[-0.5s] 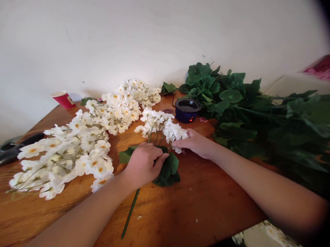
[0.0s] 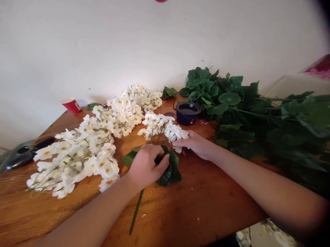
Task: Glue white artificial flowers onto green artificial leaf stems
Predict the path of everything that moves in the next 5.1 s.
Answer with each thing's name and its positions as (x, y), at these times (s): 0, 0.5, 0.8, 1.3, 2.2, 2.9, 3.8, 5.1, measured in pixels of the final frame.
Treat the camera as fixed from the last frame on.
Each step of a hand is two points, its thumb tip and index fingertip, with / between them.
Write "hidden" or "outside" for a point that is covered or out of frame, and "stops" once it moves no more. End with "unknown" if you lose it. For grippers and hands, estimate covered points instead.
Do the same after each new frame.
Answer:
green leaf stem with white flowers: (164, 164) (164, 165) (163, 164) (163, 164) (160, 159) (163, 167) (161, 171) (159, 176)
left hand: (168, 155)/(162, 161) (166, 155)/(168, 144) (165, 155)/(167, 147) (164, 154)/(169, 146) (126, 142)/(142, 136) (162, 159)/(163, 148) (158, 155)/(152, 149) (159, 169)/(153, 151)

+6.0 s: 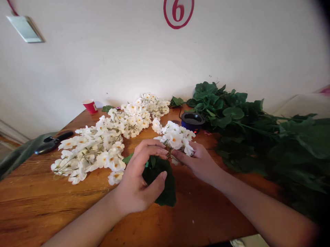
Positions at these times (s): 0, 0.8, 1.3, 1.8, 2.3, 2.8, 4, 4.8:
left hand: (162, 175)/(169, 157) (164, 172)/(166, 150) (160, 169)/(159, 149) (157, 169)/(156, 149) (161, 175)/(164, 154) (159, 173)/(160, 154) (115, 138)/(126, 133) (16, 125)/(43, 115)

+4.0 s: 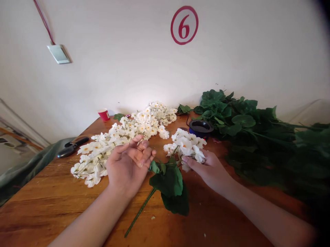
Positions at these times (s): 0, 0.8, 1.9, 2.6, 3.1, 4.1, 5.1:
green leaf stem with white flowers: (170, 178) (165, 178) (169, 181) (173, 183) (174, 184) (174, 185) (174, 188)
white flower sprig: (192, 150) (187, 153) (188, 153) (194, 157) (191, 159) (188, 155) (188, 157)
left hand: (131, 144)/(140, 139) (59, 132)/(76, 123) (130, 145)/(144, 142) (168, 162)/(166, 154) (177, 173)/(181, 166) (178, 169)/(181, 170) (177, 170)/(179, 173)
right hand: (183, 157)/(184, 160) (179, 159)/(180, 161) (183, 159)/(185, 147) (196, 158)/(187, 150) (192, 170)/(180, 160) (184, 166)/(184, 166) (184, 168)/(183, 166)

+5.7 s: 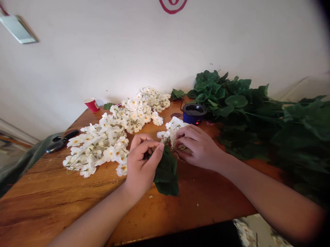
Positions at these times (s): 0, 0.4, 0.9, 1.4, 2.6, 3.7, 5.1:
green leaf stem with white flowers: (166, 167) (163, 163) (163, 162) (160, 165) (168, 171) stops
left hand: (161, 147)/(163, 148) (150, 141)/(151, 142) (136, 134)/(137, 138) (133, 129)/(134, 133) (161, 144)/(161, 148) (155, 143)/(158, 148) (154, 142)/(155, 148)
right hand: (178, 149)/(177, 147) (178, 148)/(177, 146) (177, 148)/(176, 146) (179, 153)/(174, 146) (173, 157)/(174, 159) (170, 161)/(171, 161) (186, 148)/(185, 147)

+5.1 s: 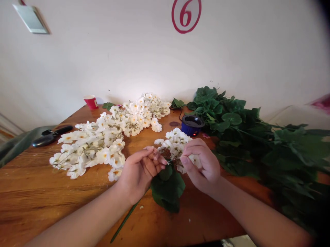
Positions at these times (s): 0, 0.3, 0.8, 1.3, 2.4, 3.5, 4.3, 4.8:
left hand: (153, 148)/(154, 155) (155, 151)/(157, 155) (155, 151)/(160, 155) (152, 152)/(156, 159) (155, 155)/(160, 164) (153, 152)/(179, 155) (158, 157)/(180, 153) (153, 152)/(176, 151)
right hand: (185, 159)/(185, 158) (187, 162)/(187, 162) (193, 169)/(193, 170) (191, 169)/(191, 177) (182, 173)/(181, 174) (179, 160)/(180, 156) (184, 152)/(183, 153) (194, 143)/(191, 142)

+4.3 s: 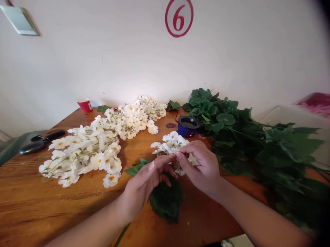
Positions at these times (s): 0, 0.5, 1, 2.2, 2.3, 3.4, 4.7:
left hand: (155, 161)/(177, 156) (149, 155)/(173, 154) (148, 152)/(174, 154) (151, 156)/(175, 154) (152, 156)/(176, 154) (157, 161)/(178, 159) (163, 167)/(174, 180)
right hand: (180, 154)/(179, 156) (190, 145)/(187, 144) (176, 157)/(173, 154) (179, 155)/(178, 156) (180, 156)/(180, 158) (176, 162)/(174, 158) (175, 166)/(173, 167)

